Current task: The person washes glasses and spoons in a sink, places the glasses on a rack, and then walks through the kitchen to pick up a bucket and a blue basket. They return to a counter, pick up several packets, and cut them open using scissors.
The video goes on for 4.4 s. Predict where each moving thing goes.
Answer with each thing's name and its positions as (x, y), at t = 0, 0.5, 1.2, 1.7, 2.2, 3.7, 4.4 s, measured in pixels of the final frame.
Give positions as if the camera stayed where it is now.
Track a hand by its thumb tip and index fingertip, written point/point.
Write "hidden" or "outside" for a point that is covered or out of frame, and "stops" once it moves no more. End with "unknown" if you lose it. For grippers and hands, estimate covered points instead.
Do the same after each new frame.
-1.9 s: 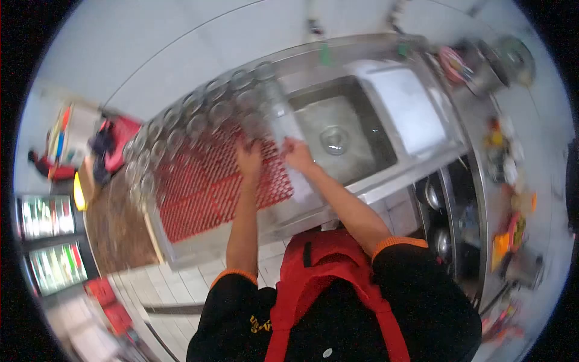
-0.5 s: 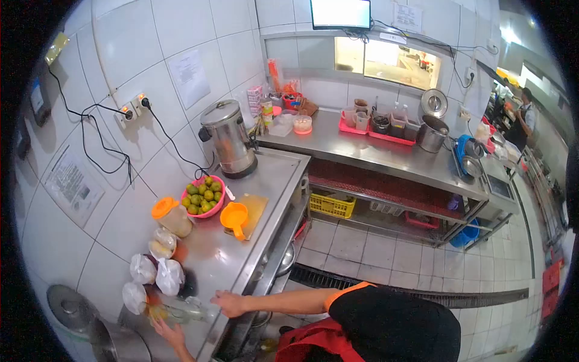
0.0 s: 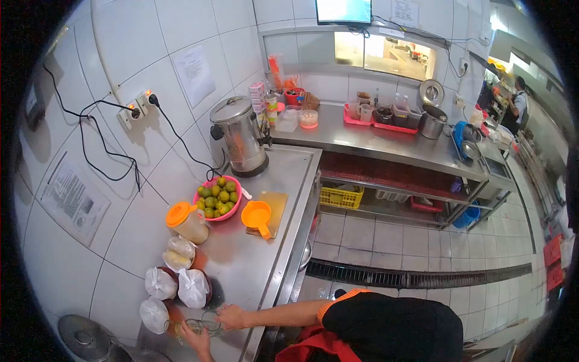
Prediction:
clear glass mug: (194, 327) (194, 327) (195, 332) (191, 320) (190, 319) (335, 301) (301, 325)
clear glass mug: (212, 321) (214, 320) (211, 329) (210, 328) (212, 325) (374, 276) (348, 328)
clear glass mug: (183, 332) (183, 332) (180, 331) (180, 336) (181, 335) (375, 295) (373, 333)
left hand: (204, 328)/(180, 318) (210, 338)/(188, 334) (189, 338)/(176, 338) (201, 336)/(197, 333) (198, 329)/(192, 329) (366, 282)/(359, 283) (344, 341)/(341, 342)
right hand: (230, 326)/(218, 316) (222, 329)/(222, 328) (211, 345)/(210, 338) (203, 343)/(203, 334) (274, 311)/(271, 309) (466, 282)/(464, 286) (409, 274)/(410, 275)

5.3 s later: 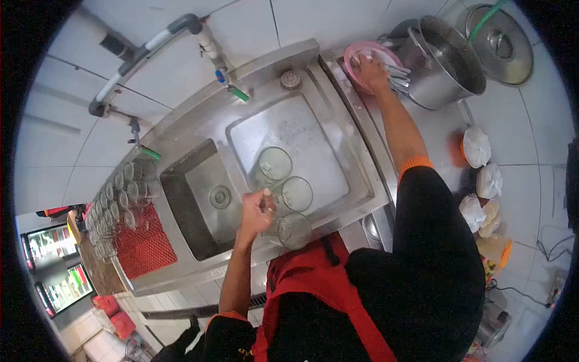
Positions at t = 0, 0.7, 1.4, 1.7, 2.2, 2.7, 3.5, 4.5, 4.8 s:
clear glass mug: (271, 167) (258, 142) (237, 168) (250, 165) (248, 167) (244, 163) (237, 178) (223, 175) (222, 163)
clear glass mug: (293, 195) (289, 168) (256, 197) (276, 178) (274, 180) (275, 177) (266, 187) (265, 187) (255, 142)
clear glass mug: (289, 230) (281, 203) (258, 219) (266, 226) (270, 224) (276, 211) (271, 220) (281, 199) (292, 175)
soapy dish sponge: (362, 63) (274, 143) (260, 160) (259, 132) (267, 156) (286, 148) (293, 160) (295, 150) (279, 123)
left hand: (270, 199)/(266, 200) (270, 172)/(267, 167) (252, 190)/(249, 184) (260, 197)/(257, 192) (265, 199)/(263, 193) (266, 186)/(259, 182) (257, 198)/(253, 193) (245, 189)/(242, 185) (245, 167)/(239, 159)
right hand: (358, 63)/(359, 50) (291, 147)/(273, 150) (255, 157)/(249, 163) (269, 131)/(255, 124) (253, 146)/(252, 148) (289, 157)/(277, 144) (307, 168)/(293, 157) (300, 158)/(290, 142) (273, 139)/(267, 117)

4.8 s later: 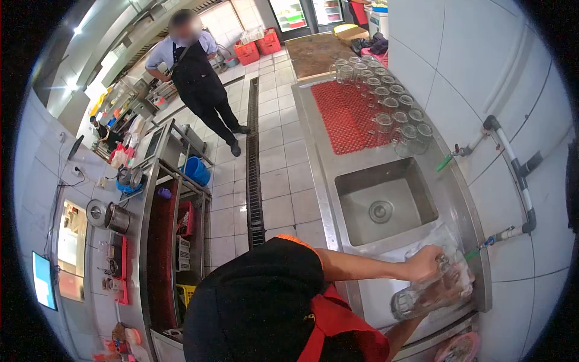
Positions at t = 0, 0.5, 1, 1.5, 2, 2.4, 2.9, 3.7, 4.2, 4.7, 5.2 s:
clear glass mug: (440, 246) (428, 239) (420, 253) (415, 243) (438, 264) (427, 247) (410, 234) (411, 241) (423, 242) (438, 247) (426, 263)
clear glass mug: (448, 276) (444, 268) (435, 276) (427, 262) (439, 281) (430, 270) (426, 259) (444, 260) (435, 274) (438, 278) (417, 286)
clear glass mug: (418, 300) (421, 294) (412, 294) (395, 288) (397, 293) (389, 278) (419, 283) (434, 284) (415, 294) (411, 291) (396, 287)
soapy dish sponge: (448, 288) (451, 280) (455, 272) (426, 298) (399, 295) (392, 284) (436, 303) (435, 303) (434, 307) (426, 295) (466, 343)
left hand: (433, 266)/(438, 260) (430, 262)/(432, 256) (430, 271)/(431, 269) (406, 269)/(410, 264) (416, 282)/(422, 279) (408, 275)/(413, 270) (423, 257)/(424, 253) (433, 262)/(430, 257) (430, 267)/(430, 265) (429, 272)/(428, 270) (411, 279)/(412, 278)
right hand: (437, 282)/(453, 279) (407, 286)/(422, 281) (444, 276)/(449, 261) (419, 300)/(428, 282) (394, 313)/(393, 300) (388, 286)/(388, 277) (433, 299)/(447, 288) (428, 289)/(442, 285) (437, 298)/(437, 292) (428, 297)/(433, 288) (467, 337)/(472, 334)

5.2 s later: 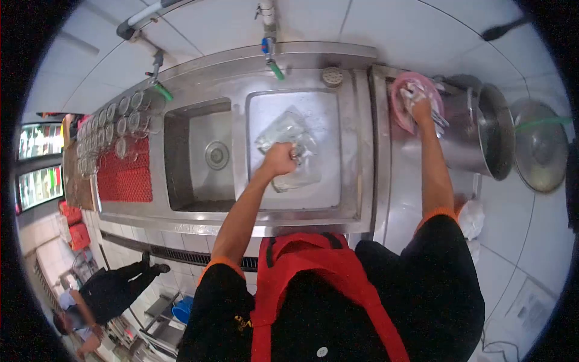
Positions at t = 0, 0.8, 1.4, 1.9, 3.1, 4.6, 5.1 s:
clear glass mug: (279, 131) (281, 121) (283, 112) (256, 113) (218, 139) (152, 148) (154, 166)
clear glass mug: (303, 148) (298, 144) (293, 141) (262, 154) (231, 140) (135, 163) (138, 170)
clear glass mug: (296, 176) (294, 168) (292, 162) (257, 176) (215, 168) (131, 186) (129, 192)
left hand: (291, 155)/(291, 152) (282, 152)/(284, 139) (304, 141)/(302, 131) (264, 145)/(265, 137) (222, 152)/(224, 145) (157, 176)/(156, 174) (143, 190)/(146, 191)
right hand: (404, 92)/(404, 85) (306, 143)/(304, 133) (314, 148)/(314, 130) (284, 161)/(289, 141) (222, 158)/(233, 147) (141, 206)/(144, 206) (146, 213)/(149, 211)

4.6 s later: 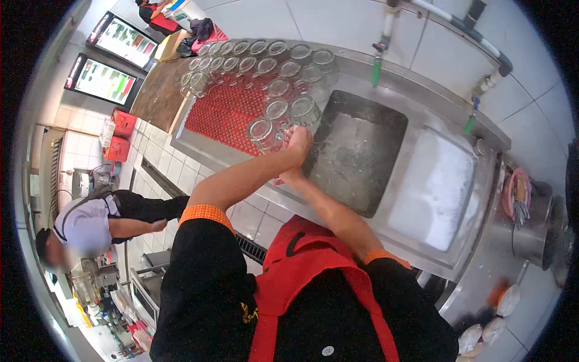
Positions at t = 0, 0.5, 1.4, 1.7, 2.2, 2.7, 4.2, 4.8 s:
clear glass mug: (305, 112) (298, 130) (305, 102) (301, 96) (305, 101) stops
clear glass mug: (278, 114) (277, 123) (280, 123) (278, 124) (267, 121) (292, 124) stops
clear glass mug: (261, 133) (254, 137) (254, 137) (254, 137) (253, 132) (272, 113) stops
left hand: (296, 142)/(295, 140) (270, 146)/(271, 149) (279, 152)/(286, 143) (275, 160)/(282, 151) (258, 135)/(240, 118) (269, 125)/(268, 98) (246, 113)/(230, 97) (371, 154)/(360, 130)
right hand: (271, 160)/(271, 162) (258, 170)/(260, 170) (298, 114)/(313, 92) (292, 106)/(313, 88) (270, 133)/(274, 104) (282, 130)/(304, 114) (459, 179)/(470, 180) (514, 209)/(526, 198)

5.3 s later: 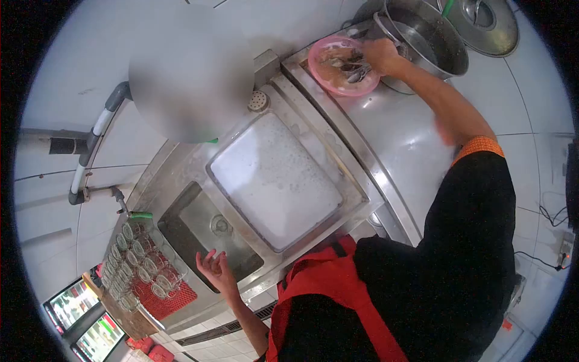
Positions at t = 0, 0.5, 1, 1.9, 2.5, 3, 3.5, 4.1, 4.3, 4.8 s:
bunch of metal spoons: (358, 65) (373, 63) (233, 184) (220, 234) (182, 233) (209, 214) (194, 218) (210, 212) (211, 212) (181, 227)
left hand: (220, 255)/(200, 251) (304, 217)/(297, 200) (260, 190)/(261, 170) (229, 221)/(225, 212) (192, 228)/(182, 216) (221, 217)/(215, 205) (204, 222)/(197, 211) (219, 214)/(211, 203) (220, 215)/(210, 203) (187, 222)/(175, 210)
right hand: (376, 68)/(374, 52) (404, 83)/(404, 72) (269, 206)/(266, 182) (198, 220)/(206, 204) (169, 228)/(167, 224) (192, 213)/(203, 201) (188, 204)/(188, 204) (195, 204)/(203, 199) (203, 203)/(209, 200) (169, 239)/(166, 210)

